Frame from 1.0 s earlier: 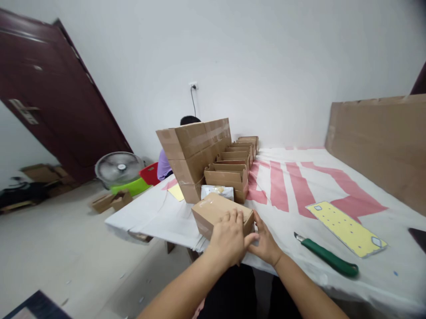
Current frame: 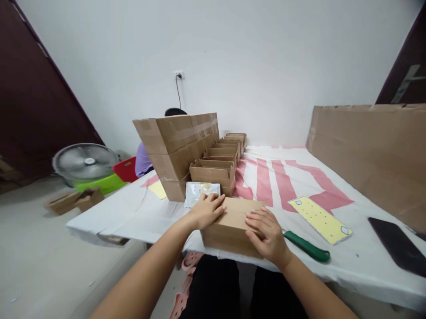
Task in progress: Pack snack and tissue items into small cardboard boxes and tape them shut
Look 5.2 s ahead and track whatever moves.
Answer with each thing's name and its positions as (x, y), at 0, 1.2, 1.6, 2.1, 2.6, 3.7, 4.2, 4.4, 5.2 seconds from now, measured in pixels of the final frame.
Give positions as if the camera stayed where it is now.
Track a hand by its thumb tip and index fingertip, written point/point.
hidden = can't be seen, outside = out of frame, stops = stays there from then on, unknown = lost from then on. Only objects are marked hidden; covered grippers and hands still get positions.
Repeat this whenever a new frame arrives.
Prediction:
small cardboard box: (233, 227) (238, 233) (235, 237) (235, 235) (234, 233) (235, 239) (234, 238) (235, 234) (238, 228)
green utility knife: (306, 246) (292, 211) (216, 208) (231, 207) (297, 219) hidden hidden hidden (287, 246)
right hand: (248, 230)/(244, 222) (299, 218)/(295, 210) (229, 204)/(225, 203) (242, 201)/(239, 203) (296, 211)/(294, 214) (215, 210)/(212, 215) (221, 208)/(217, 214) (229, 202)/(227, 207) (301, 260)/(300, 258)

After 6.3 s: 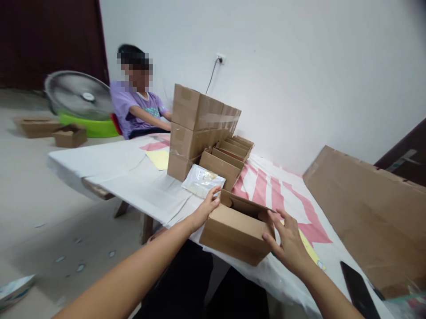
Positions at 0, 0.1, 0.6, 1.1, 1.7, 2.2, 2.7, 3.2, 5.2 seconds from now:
small cardboard box: (238, 228) (238, 229) (242, 231) (243, 232) (240, 233) (241, 233) (235, 229) (234, 218) (234, 218)
yellow snack box: hidden hidden (245, 230) (245, 230) (245, 229) (246, 229) (260, 207) (270, 174) hidden
left hand: (219, 198)/(221, 187) (221, 199)/(222, 192) (231, 221)/(233, 201) (212, 217)/(226, 195) (233, 233)/(220, 219) (237, 245)/(211, 233) (226, 227)/(201, 217) (265, 173)/(263, 163) (192, 240)/(195, 196)
right hand: (265, 233)/(267, 214) (265, 234)/(265, 220) (268, 258)/(267, 259) (269, 271)/(276, 262) (265, 240)/(265, 236) (263, 240)/(262, 231) (277, 214)/(277, 209) (288, 173)/(286, 168) unknown

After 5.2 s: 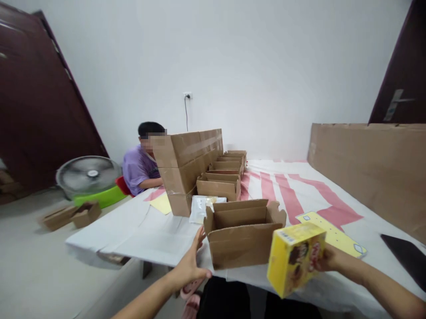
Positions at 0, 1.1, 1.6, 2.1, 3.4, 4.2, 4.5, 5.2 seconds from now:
small cardboard box: (242, 234) (209, 211) (216, 204) (218, 204) (219, 199) (217, 197) (216, 196) (219, 190)
yellow snack box: hidden (219, 239) (220, 237) (219, 238) (219, 220) (216, 216) (214, 215) (216, 207)
left hand: (210, 275)/(202, 227) (203, 230)/(192, 218) (211, 222)/(203, 213) (212, 219)/(207, 212) (211, 228)/(217, 216) (213, 226)/(213, 226) (210, 225)/(212, 224) (210, 230)/(216, 218)

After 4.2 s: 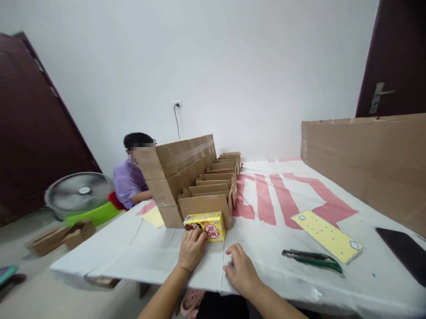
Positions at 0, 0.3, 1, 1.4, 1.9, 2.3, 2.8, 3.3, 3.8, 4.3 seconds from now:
small cardboard box: (206, 206) (205, 205) (209, 198) (209, 199) (209, 194) stops
yellow snack box: (205, 227) (203, 226) (206, 217) (205, 218) (204, 215) (206, 209) stops
left hand: (206, 236)/(206, 236) (203, 236)/(205, 234) (205, 240)/(210, 227) (203, 239)/(208, 227) (208, 238)/(208, 220) (212, 227)/(209, 214) (210, 227)/(208, 218) (211, 233)/(211, 225) unknown
right hand: (229, 269)/(225, 256) (229, 269)/(225, 257) (229, 270)/(225, 260) (229, 270)/(225, 262) (229, 270)/(224, 263) (228, 270)/(224, 265) (228, 270)/(225, 266) (224, 273)/(221, 262) (218, 307)/(217, 266) (223, 299)/(216, 272)

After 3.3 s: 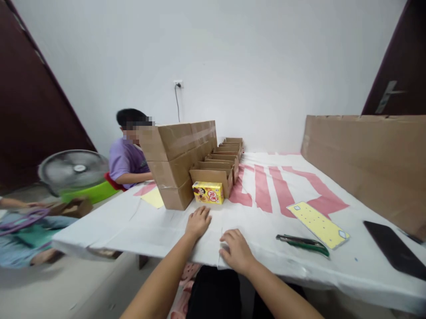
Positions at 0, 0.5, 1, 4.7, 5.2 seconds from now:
silvery white packet: hidden hidden hidden (212, 176) (220, 177)
right hand: (220, 251)/(219, 241) (214, 279)/(214, 245) (219, 273)/(213, 250) (224, 182)/(223, 178) (232, 179)/(233, 178)

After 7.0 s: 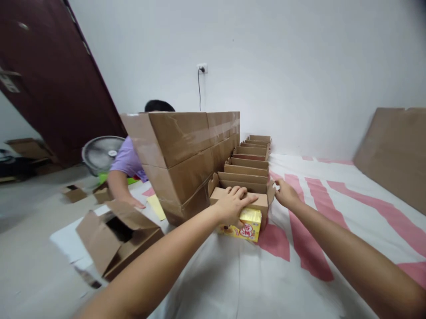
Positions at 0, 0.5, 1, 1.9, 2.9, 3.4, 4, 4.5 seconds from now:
green utility knife: hidden hidden outside outside outside outside (226, 295) outside
small cardboard box: (121, 239) (121, 239) (147, 276) outside outside outside outside outside
left hand: (243, 228)/(256, 197) (170, 201)/(169, 202) unknown
right hand: (274, 190)/(273, 182) (284, 292)/(276, 281) (285, 297)/(276, 282) outside/(246, 273) unknown

